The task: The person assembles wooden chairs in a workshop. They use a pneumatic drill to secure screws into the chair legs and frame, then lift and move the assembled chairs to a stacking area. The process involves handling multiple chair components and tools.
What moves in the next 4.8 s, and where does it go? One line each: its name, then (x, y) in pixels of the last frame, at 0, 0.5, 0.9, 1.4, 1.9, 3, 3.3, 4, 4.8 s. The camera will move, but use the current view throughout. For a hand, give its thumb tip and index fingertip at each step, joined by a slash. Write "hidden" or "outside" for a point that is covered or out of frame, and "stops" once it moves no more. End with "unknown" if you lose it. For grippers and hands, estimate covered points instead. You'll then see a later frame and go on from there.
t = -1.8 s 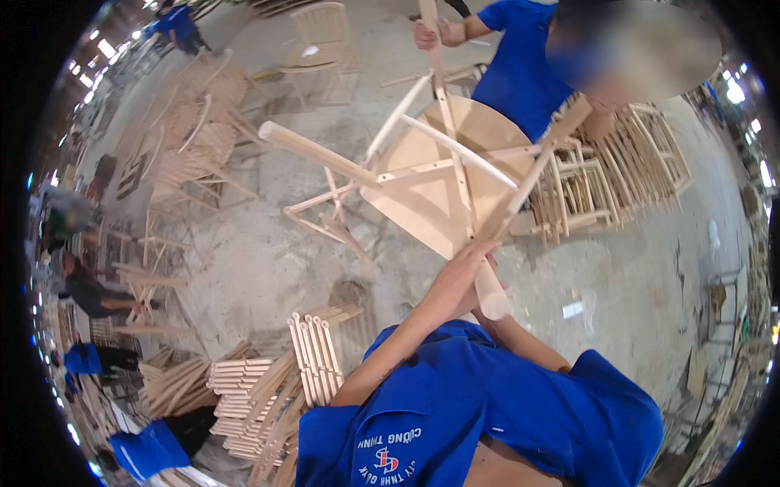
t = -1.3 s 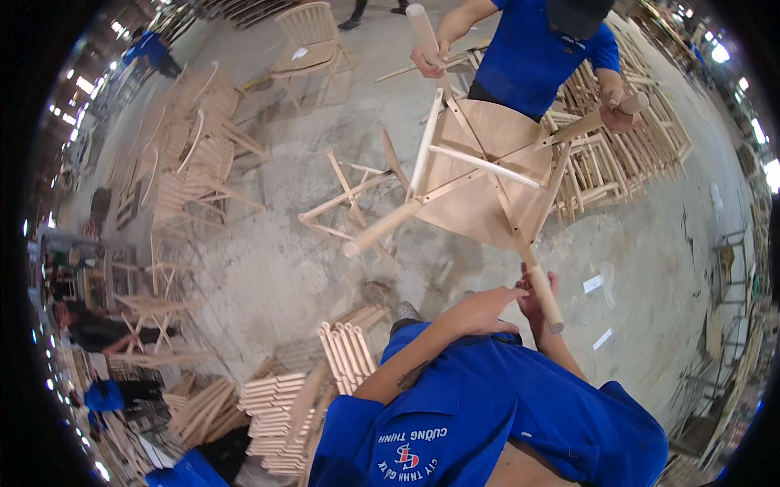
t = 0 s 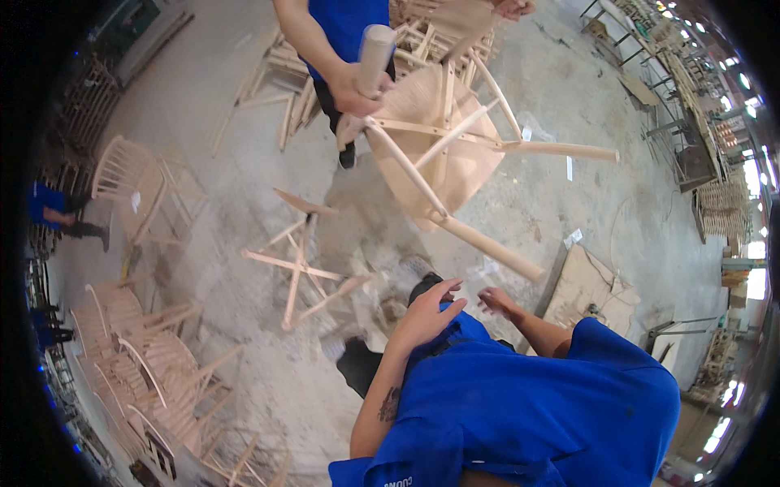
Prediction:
left hand: (463, 302)/(458, 282) (244, 453)/(246, 445) outside/(265, 485) outside outside outside outside outside outside
right hand: (478, 291)/(475, 297) (297, 356)/(297, 345) (269, 394)/(275, 388) (214, 424)/(217, 420) (229, 483)/(229, 479) outside outside outside outside

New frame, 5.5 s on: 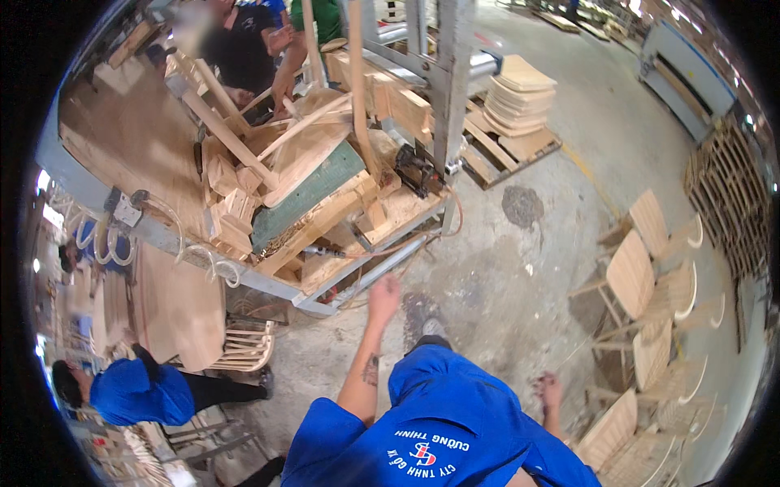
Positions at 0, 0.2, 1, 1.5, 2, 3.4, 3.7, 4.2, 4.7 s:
wooden chair: (299, 140) (299, 140) (312, 116) (306, 119) (303, 113) (310, 106) stops
left hand: (399, 279)/(396, 274) (318, 185)/(316, 190) (212, 121)/(223, 129) (212, 120)/(220, 127) (216, 116)/(224, 123) (199, 108)/(203, 115) stops
right hand: (546, 373)/(542, 369) (516, 329)/(516, 323) (348, 46)/(354, 43) (351, 50)/(357, 53) (356, 47)/(361, 46) stops

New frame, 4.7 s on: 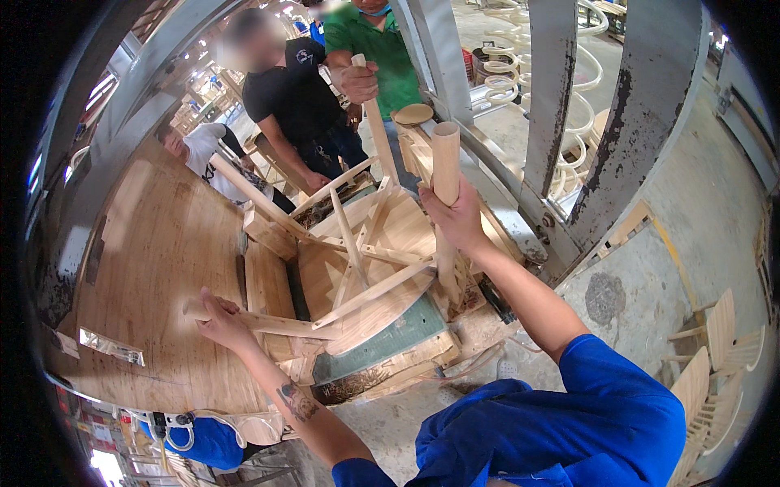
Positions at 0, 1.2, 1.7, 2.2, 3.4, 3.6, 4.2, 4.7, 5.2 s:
wooden chair: (366, 256) (364, 257) (361, 261) (363, 256) (364, 273) (337, 277) (347, 273) (347, 271) (325, 308)
left hand: (201, 289)/(215, 304) (202, 291)/(216, 304) (201, 291)/(217, 304) (202, 288)/(218, 301) (207, 318)/(201, 304) (188, 332)/(190, 325) (197, 323)/(211, 329) (201, 314)/(217, 323) (208, 322)/(219, 331)
right hand: (422, 189)/(434, 187) (422, 188)/(431, 187) (421, 192)/(429, 186) (423, 191)/(432, 186) (549, 337)/(550, 329) (542, 304)/(543, 299) (531, 320)/(534, 309) (535, 335)/(537, 320) (525, 425)/(524, 419)

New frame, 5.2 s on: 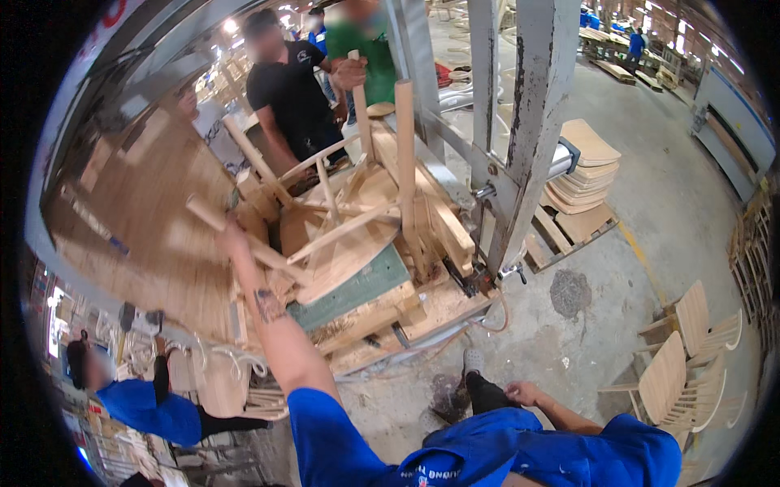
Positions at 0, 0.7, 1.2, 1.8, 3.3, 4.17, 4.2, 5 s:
wooden chair: (341, 225) (377, 186) (366, 209) (353, 212) (364, 217) (368, 216) stops
left hand: (232, 211)/(239, 224) (259, 194)/(268, 204) (243, 203)/(252, 214) (266, 218)/(253, 222) (139, 316)/(128, 315) (141, 321)/(131, 326) stops
right hand: (504, 396)/(503, 392) (422, 110)/(427, 103) (407, 116)/(412, 116) (428, 109)/(442, 104) (422, 114)/(437, 107) stops

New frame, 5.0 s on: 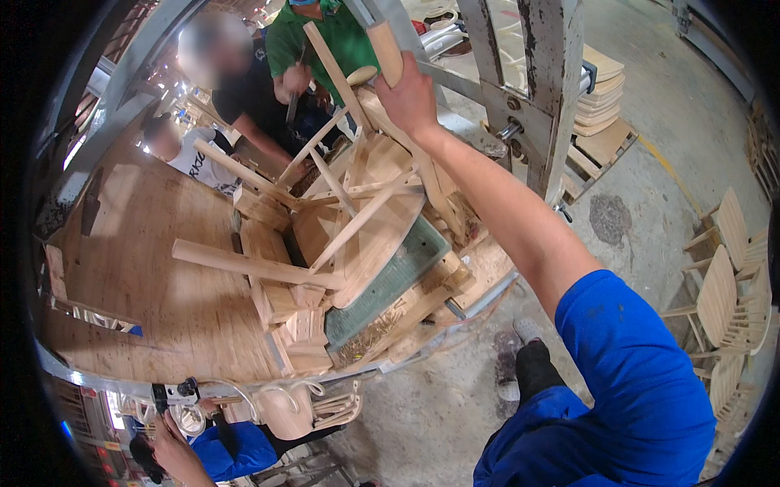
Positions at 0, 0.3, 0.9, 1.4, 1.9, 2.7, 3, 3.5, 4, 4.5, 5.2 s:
right hand: (377, 74)/(394, 60) (376, 74)/(395, 61) (375, 77)/(395, 61) (373, 81)/(393, 61) (376, 75)/(395, 54) (401, 133)/(413, 118) (400, 135)/(412, 118) (400, 137)/(414, 119) (369, 58)/(383, 51) (369, 60)/(384, 53) (368, 64)/(384, 53)

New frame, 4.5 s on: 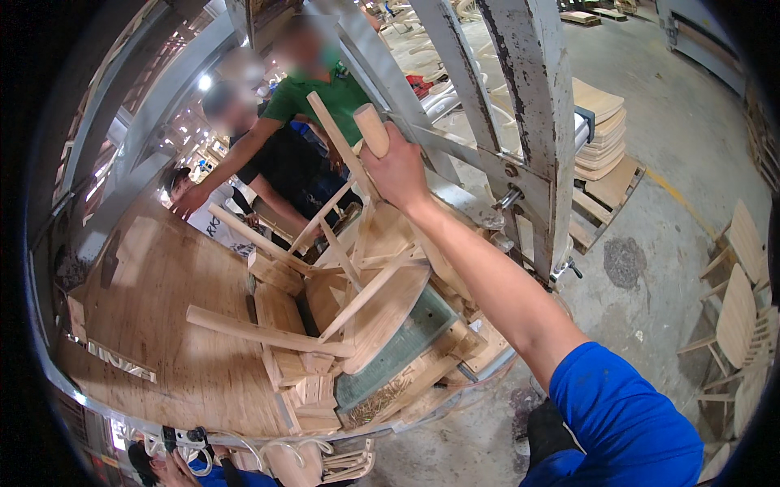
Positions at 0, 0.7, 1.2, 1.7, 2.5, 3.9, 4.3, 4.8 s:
wooden chair: (363, 280) (366, 278) (369, 278) (371, 277) (374, 276) (398, 277) (397, 284) (357, 283)

